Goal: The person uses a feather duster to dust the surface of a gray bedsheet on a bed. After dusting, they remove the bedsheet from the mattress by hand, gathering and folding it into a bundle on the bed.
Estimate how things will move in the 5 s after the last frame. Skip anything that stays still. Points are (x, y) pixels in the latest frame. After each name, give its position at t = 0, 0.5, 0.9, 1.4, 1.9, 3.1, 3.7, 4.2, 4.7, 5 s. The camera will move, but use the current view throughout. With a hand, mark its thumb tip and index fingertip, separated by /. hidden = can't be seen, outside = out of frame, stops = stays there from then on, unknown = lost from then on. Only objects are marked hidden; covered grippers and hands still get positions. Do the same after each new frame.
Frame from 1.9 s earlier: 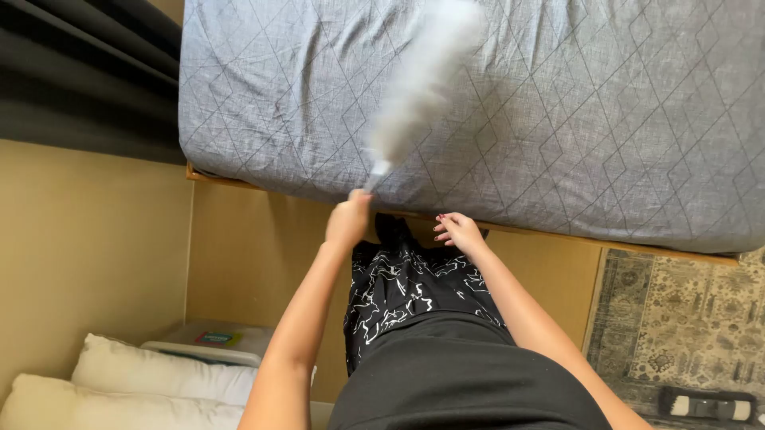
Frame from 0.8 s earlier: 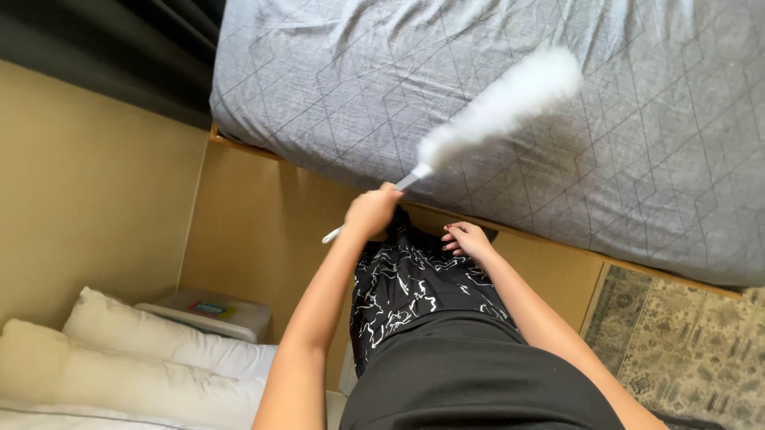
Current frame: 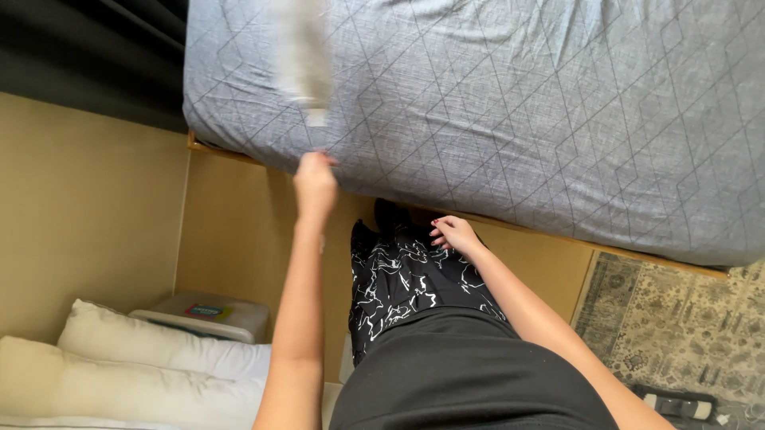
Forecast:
white feather duster: (308, 69) (554, 132) (191, 72) (475, 152) (262, 26) (590, 203) (218, 81) (458, 117) (260, 47) (505, 87)
left hand: (319, 159)/(329, 161) (469, 166)/(473, 164) (253, 137)/(268, 145) (392, 175)/(390, 183) (268, 119)/(276, 124) (485, 196)/(481, 188) (286, 104)/(308, 110) (381, 168)/(380, 178) (289, 151)/(298, 158) (405, 153)/(408, 155)
right hand: (439, 222)/(433, 225) (510, 219)/(502, 221) (506, 212)/(498, 215) (428, 188)/(421, 187) (394, 174)/(388, 177) (504, 199)/(490, 197) (518, 220)/(513, 220) (437, 201)/(438, 199) (389, 177)/(381, 183) (414, 154)/(405, 153)

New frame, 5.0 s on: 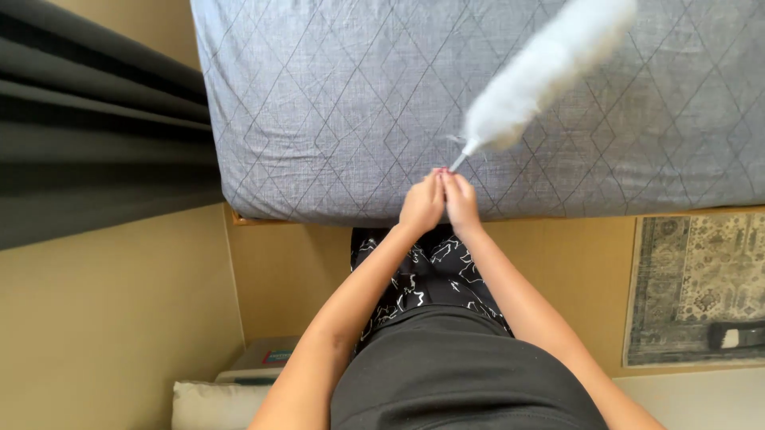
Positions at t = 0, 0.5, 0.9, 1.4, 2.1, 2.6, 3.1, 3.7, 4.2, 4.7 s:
white feather duster: (526, 90) outside outside outside (400, 16) (222, 155) (554, 100) (300, 151) (185, 185) (398, 149)
left hand: (441, 179)/(442, 178) (447, 174)/(435, 156) (446, 194)/(420, 147) (444, 196)/(417, 147) (387, 203)/(398, 164) (305, 235)/(306, 202) (334, 238)/(312, 204) (276, 242)/(278, 233) (229, 216)/(234, 208) (246, 196)/(258, 195)
right hand: (448, 175)/(437, 174) (683, 168)/(674, 156) (482, 56)/(483, 63) (561, 50)/(548, 47) (438, 99)/(429, 101) (305, 201)/(309, 200) (495, 156)/(482, 164) (362, 228)/(362, 223) (247, 238)/(243, 246) (352, 193)/(339, 196)

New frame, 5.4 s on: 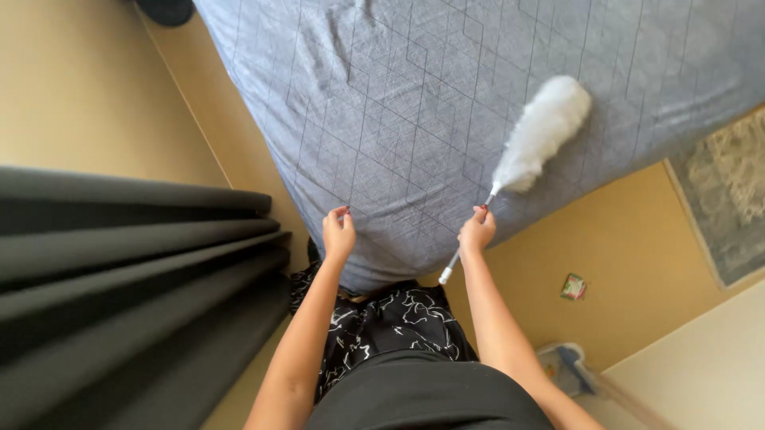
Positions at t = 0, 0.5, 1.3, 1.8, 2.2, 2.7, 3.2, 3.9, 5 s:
white feather duster: (526, 153) (292, 138) (396, 122) (334, 50) (464, 10) (170, 18) (275, 40) (254, 41) outside
dark gray curtain: (126, 287) (126, 287) (64, 288) (58, 308) (134, 272) hidden hidden hidden hidden
left hand: (348, 213)/(344, 208) (291, 223)/(289, 221) (221, 194)/(220, 188) (169, 202)/(148, 214) (169, 194)/(151, 202) (199, 118)/(198, 124) (206, 63)/(218, 77) (260, 112)/(257, 114) (215, 90)/(222, 94)
right hand: (482, 207)/(473, 206) (335, 219)/(329, 219) (373, 188)/(364, 191) (338, 126)/(331, 131) (417, 79)/(408, 83) (233, 93)/(234, 92) (281, 124)/(291, 131) (275, 123)/(280, 132) (198, 18)/(202, 22)

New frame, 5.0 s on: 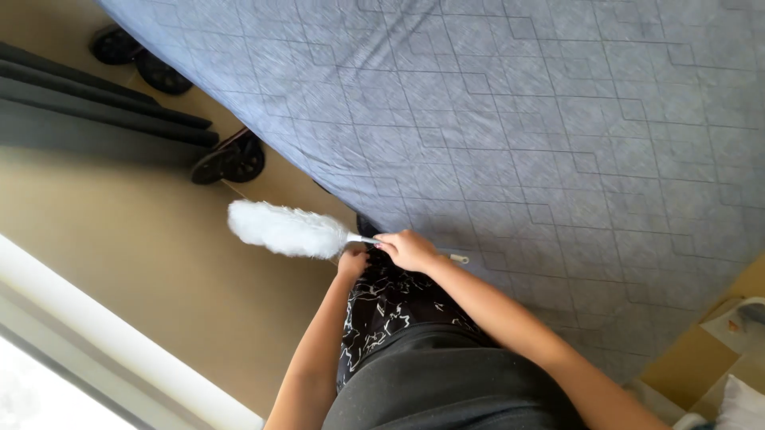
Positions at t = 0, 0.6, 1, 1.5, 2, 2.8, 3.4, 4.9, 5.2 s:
white feather duster: (311, 233) (375, 88) (409, 72) (278, 217) (654, 211) (693, 135) (281, 98) (374, 82) (233, 170)
left hand: (365, 251)/(367, 248) (345, 222)/(348, 218) (332, 229)/(336, 227) (326, 228)/(335, 229) (376, 201)/(374, 210) (376, 203)/(363, 149) (360, 205)/(362, 154) (343, 154)/(345, 160) (285, 196)/(301, 202)
right hand: (382, 239)/(381, 237) (392, 180)/(390, 174) (424, 161)/(422, 154) (358, 235)/(352, 227) (582, 270)/(583, 268) (609, 177)/(613, 175) (380, 120)/(368, 108) (385, 209)/(382, 202) (427, 200)/(423, 197)

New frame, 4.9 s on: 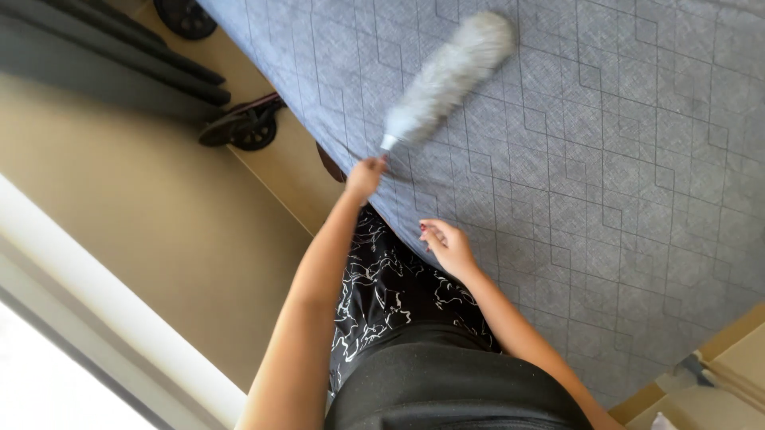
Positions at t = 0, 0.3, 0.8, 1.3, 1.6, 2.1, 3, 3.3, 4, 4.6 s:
white feather duster: (430, 98) (268, 155) (404, 145) (228, 162) (198, 140) (194, 48) (270, 12) (548, 0) outside (638, 97)
left hand: (382, 161)/(380, 166) (315, 192)/(330, 201) (384, 219)/(384, 229) (282, 217)/(303, 219) (267, 200)/(285, 204) (286, 160)/(270, 146) (308, 134)/(303, 130) (294, 109)/(283, 103) (272, 69)/(244, 52) (313, 62)/(301, 16)
right hand: (424, 232)/(421, 223) (464, 230)/(459, 225) (439, 235)/(432, 230) (342, 290)/(324, 257) (304, 253)/(302, 256) (320, 155)/(316, 161) (367, 120)/(366, 126) (489, 99)/(509, 84) (326, 51)/(320, 18) (562, 112)/(560, 110)

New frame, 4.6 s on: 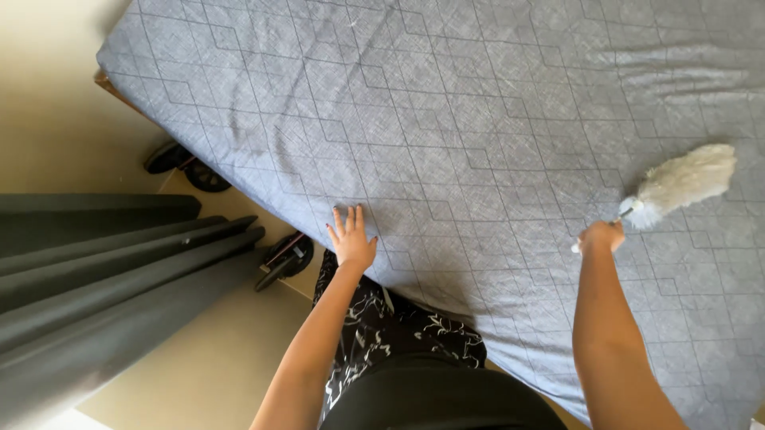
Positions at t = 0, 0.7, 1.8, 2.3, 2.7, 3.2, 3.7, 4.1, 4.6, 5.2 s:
white feather duster: (667, 193) (250, 142) outside (200, 209) (547, 62) (313, 297) (642, 251) (540, 216) (478, 255) (599, 281)
left hand: (376, 240)/(356, 205) (350, 242)/(340, 213) (297, 239)/(276, 232) (301, 271)/(285, 266) (337, 251)/(328, 241) (383, 299)/(379, 295) (424, 309)/(421, 303) (438, 305)/(432, 290) (410, 306)/(405, 293) (425, 311)/(421, 295)
right hand: (599, 213)/(593, 206) (362, 191)/(349, 165) (463, 56)/(462, 35) (310, 197)/(288, 185) (531, 178)/(525, 172) (421, 315)/(417, 310) (583, 328)/(576, 323) (501, 313)/(495, 311) (500, 367)/(499, 360) (533, 360)/(530, 353)

